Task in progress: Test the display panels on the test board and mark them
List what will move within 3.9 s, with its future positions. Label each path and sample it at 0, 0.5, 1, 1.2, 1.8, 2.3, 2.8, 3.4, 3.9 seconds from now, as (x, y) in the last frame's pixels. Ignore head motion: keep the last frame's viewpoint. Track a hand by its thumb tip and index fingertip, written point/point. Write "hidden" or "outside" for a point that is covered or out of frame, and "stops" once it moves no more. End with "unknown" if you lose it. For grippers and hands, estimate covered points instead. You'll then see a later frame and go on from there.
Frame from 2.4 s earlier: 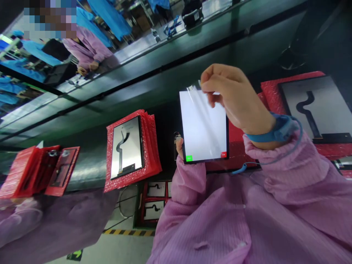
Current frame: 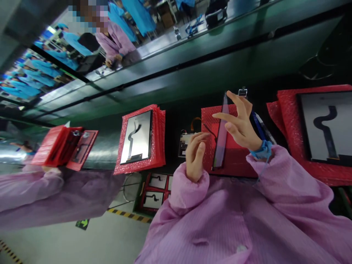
display panel with flex cable: (221, 133) (221, 134) (245, 139) (252, 141) (228, 140) stops
left hand: (202, 142)/(210, 135) (198, 156)/(199, 148) (207, 164)/(207, 150) (208, 164)/(209, 150) (202, 160)/(207, 148) (199, 126)/(202, 129) (203, 133)/(203, 138) (204, 133)/(202, 138) (204, 145)/(193, 132)
right hand: (222, 123)/(212, 117) (225, 124)/(213, 117) (249, 132)/(250, 118) (266, 134)/(271, 118) (242, 130)/(242, 121) (206, 131)/(205, 134) (209, 135)/(208, 137) (206, 134)/(208, 138) (240, 105)/(239, 106)

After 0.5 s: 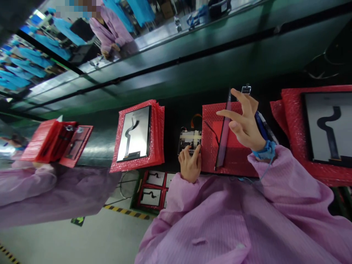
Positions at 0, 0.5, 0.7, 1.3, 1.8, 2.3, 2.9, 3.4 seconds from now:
display panel with flex cable: (224, 132) (248, 138) (255, 140) (229, 138) stops
left hand: (198, 153)/(199, 145) (208, 162)/(208, 148) (208, 162)/(210, 148) (203, 158)/(208, 146) (200, 123)/(203, 127) (204, 131)/(203, 136) (205, 130)/(203, 136) (205, 143)/(194, 129)
right hand: (229, 122)/(216, 114) (254, 131)/(255, 116) (271, 133)/(277, 117) (244, 129)/(245, 119) (207, 128)/(206, 132) (210, 132)/(209, 135) (207, 132)/(209, 136) (243, 102)/(241, 104)

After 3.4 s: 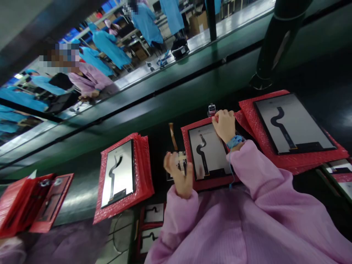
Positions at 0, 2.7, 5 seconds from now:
display panel with flex cable: (210, 151) (288, 123) (288, 123)
red bubble-wrap sleeve: (211, 154) (289, 129) (289, 129)
display panel with flex cable: (118, 174) (118, 174) (211, 145)
red bubble-wrap sleeve: (118, 177) (118, 177) (213, 150)
left hand: (187, 163)/(174, 152) (177, 176)/(169, 169) (201, 164)/(197, 157)
right hand: (212, 118)/(212, 119) (245, 151)/(247, 140) (223, 150)/(225, 136)

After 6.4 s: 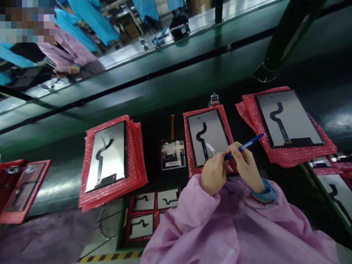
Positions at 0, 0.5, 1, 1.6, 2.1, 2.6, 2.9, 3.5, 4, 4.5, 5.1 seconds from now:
blue marker pen: (246, 145) (285, 137) (231, 153) (225, 153) (222, 151) (293, 136) (335, 128) (347, 134) (260, 160) (238, 163) (204, 162)
blue marker cap: (226, 157) (192, 172) (196, 161) (196, 162) (196, 161) (195, 162) (194, 161) (194, 160) (216, 174) (216, 176) (204, 165)
white pen: (213, 150) (217, 157) (222, 144) (239, 135) stops
left hand: (227, 159)/(229, 158) (192, 173)/(198, 180) (195, 164)/(196, 158) (196, 163)/(199, 165) (196, 162)/(199, 164) (195, 162)/(198, 165) (195, 161)/(197, 167) (195, 161)/(197, 163) (218, 176)/(221, 172) (217, 180)/(221, 175) unknown
right hand: (230, 147)/(229, 155) (277, 133)/(264, 134) (228, 151)/(228, 154) (211, 147)/(213, 150) (210, 149)/(219, 156) unknown

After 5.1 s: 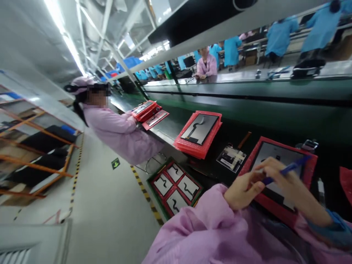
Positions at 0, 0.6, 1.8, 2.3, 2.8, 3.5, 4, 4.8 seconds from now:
blue marker pen: (287, 169) (332, 155) hidden hidden hidden (318, 155) (318, 155) hidden
orange ribbon test cable: (244, 140) (244, 140) (252, 141) (258, 155) (259, 156) (255, 157) (255, 157) (258, 157)
right hand: (266, 167)/(258, 170) (320, 158)/(336, 159) unknown

